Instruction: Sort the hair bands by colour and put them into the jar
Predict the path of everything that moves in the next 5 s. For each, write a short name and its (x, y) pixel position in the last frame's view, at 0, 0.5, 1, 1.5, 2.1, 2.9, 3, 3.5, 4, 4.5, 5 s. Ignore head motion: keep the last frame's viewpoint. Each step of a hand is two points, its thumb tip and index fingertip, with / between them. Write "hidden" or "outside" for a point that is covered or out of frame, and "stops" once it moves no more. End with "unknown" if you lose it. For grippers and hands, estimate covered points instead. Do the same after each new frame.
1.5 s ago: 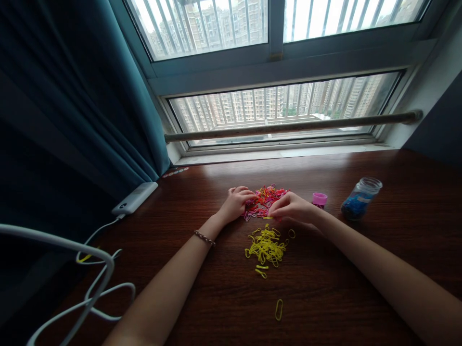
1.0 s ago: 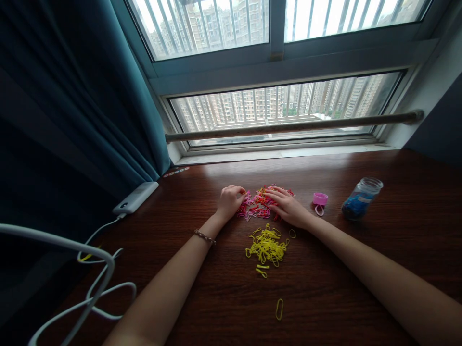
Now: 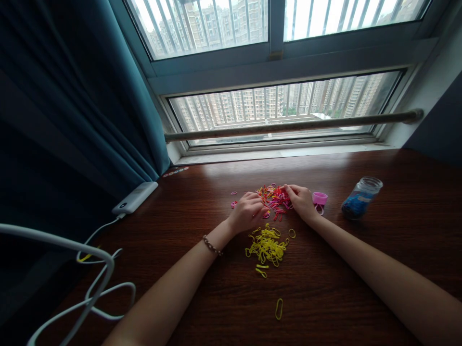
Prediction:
left hand: (267, 210)/(262, 216) (286, 248)/(275, 245) (253, 196)/(253, 197) (254, 200)/(256, 200) (247, 194)/(248, 193) (250, 197)/(250, 198) (249, 195)/(250, 195) (247, 191)/(249, 188) (268, 210)/(268, 212) (259, 203)/(262, 203) (254, 198)/(254, 198)
right hand: (286, 186)/(281, 189) (276, 197)/(274, 201) (281, 193)/(277, 192) (277, 199)/(273, 200) (276, 202)/(273, 201) (276, 201)/(273, 200) (277, 199)/(274, 198) (269, 214)/(265, 209) (273, 203)/(266, 201) (273, 199)/(268, 195) (278, 193)/(277, 192)

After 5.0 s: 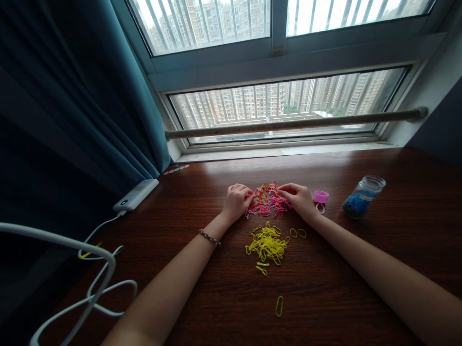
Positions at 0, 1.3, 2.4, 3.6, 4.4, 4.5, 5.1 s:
left hand: (254, 196)/(255, 196) (273, 213)/(275, 213) (261, 201)/(263, 200) (271, 251)/(270, 251) (261, 200)/(265, 194) (261, 198)/(263, 195) (250, 190)/(248, 190)
right hand: (279, 192)/(278, 190) (279, 191)/(271, 188) (279, 221)/(277, 218) (279, 186)/(278, 189) (280, 183)/(275, 184) (282, 182)/(277, 183) (282, 184)/(280, 181)

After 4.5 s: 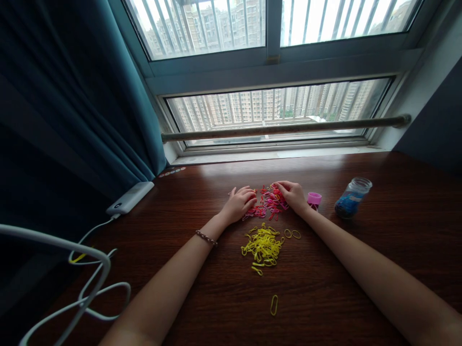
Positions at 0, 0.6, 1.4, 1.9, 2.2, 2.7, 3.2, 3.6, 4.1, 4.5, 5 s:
yellow hair band: hidden (246, 191) (245, 188) (247, 189) (247, 190) (247, 190) (248, 191) (249, 192) (269, 230) hidden hidden
left hand: (256, 200)/(259, 197) (246, 193)/(244, 193) (245, 191)/(246, 189) (245, 191)/(247, 190) (246, 191)/(247, 191) (246, 191)/(247, 191) (247, 193)/(248, 192) (246, 191)/(247, 192) (270, 224)/(264, 233) (248, 194)/(249, 192) (245, 198)/(254, 197)
right hand: (277, 184)/(272, 185) (277, 186)/(275, 183) (270, 191)/(269, 191) (270, 189)/(274, 189) (269, 191)/(271, 187) (269, 190)/(268, 190) (268, 192)/(266, 189) (264, 198)/(263, 197) (274, 185)/(274, 185) (264, 213)/(261, 215) (273, 197)/(274, 197)

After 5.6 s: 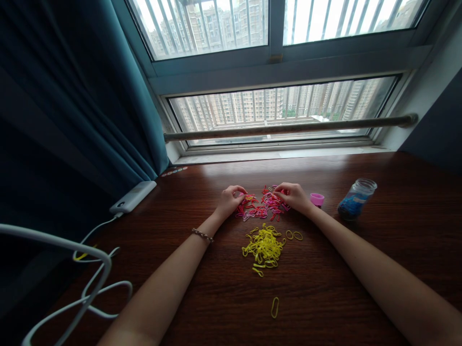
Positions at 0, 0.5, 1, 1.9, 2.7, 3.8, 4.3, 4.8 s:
left hand: (246, 196)/(246, 194) (247, 195)/(247, 196) (242, 191)/(244, 190) (274, 218)/(275, 219) (237, 191)/(239, 189) (254, 205)/(254, 203) (245, 194)/(249, 191) (253, 212)/(268, 213)
right hand: (275, 193)/(274, 194) (276, 189)/(276, 189) (268, 221)/(265, 221) (273, 190)/(269, 191) (266, 224)/(265, 226) (269, 193)/(268, 189) (273, 185)/(270, 185) (274, 187)/(273, 188)

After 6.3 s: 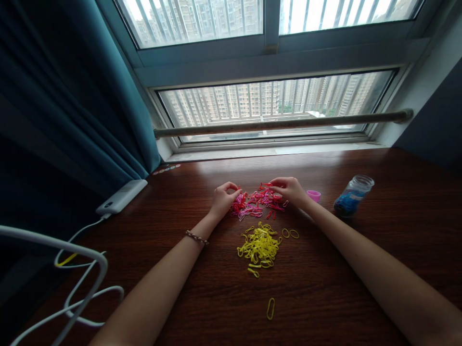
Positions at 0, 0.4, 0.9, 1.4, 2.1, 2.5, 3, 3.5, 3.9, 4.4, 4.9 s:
left hand: (241, 190)/(238, 191) (242, 191)/(244, 191) (244, 217)/(244, 194) (252, 189)/(252, 187) (236, 212)/(237, 197) (246, 195)/(247, 191) (252, 194)/(249, 183) (250, 207)/(254, 196) (240, 185)/(240, 182) (236, 181)/(240, 184) (240, 198)/(243, 187)
right hand: (269, 188)/(268, 186) (270, 186)/(269, 188) (260, 208)/(255, 194) (265, 185)/(260, 185) (269, 205)/(267, 200) (272, 187)/(271, 181) (267, 188)/(262, 188) (260, 208)/(254, 200) (272, 184)/(271, 182) (277, 179)/(277, 176) (264, 203)/(260, 196)

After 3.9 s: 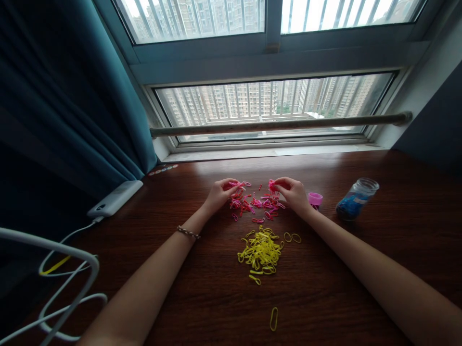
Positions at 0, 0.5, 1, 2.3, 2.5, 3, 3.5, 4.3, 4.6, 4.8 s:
left hand: (241, 188)/(240, 184) (236, 183)/(240, 186) (241, 201)/(243, 189) (240, 190)/(239, 187) (240, 191)/(241, 188) (241, 196)/(241, 195) (241, 200)/(244, 193) (240, 188)/(245, 182) (248, 201)/(256, 200) (249, 206)/(252, 206)
right hand: (274, 186)/(273, 185) (278, 181)/(279, 179) (265, 206)/(261, 198) (279, 181)/(278, 180) (279, 183)/(278, 180) (277, 184)/(277, 178) (273, 187)/(271, 186) (274, 187)/(269, 184) (274, 186)/(269, 184) (269, 198)/(261, 195)

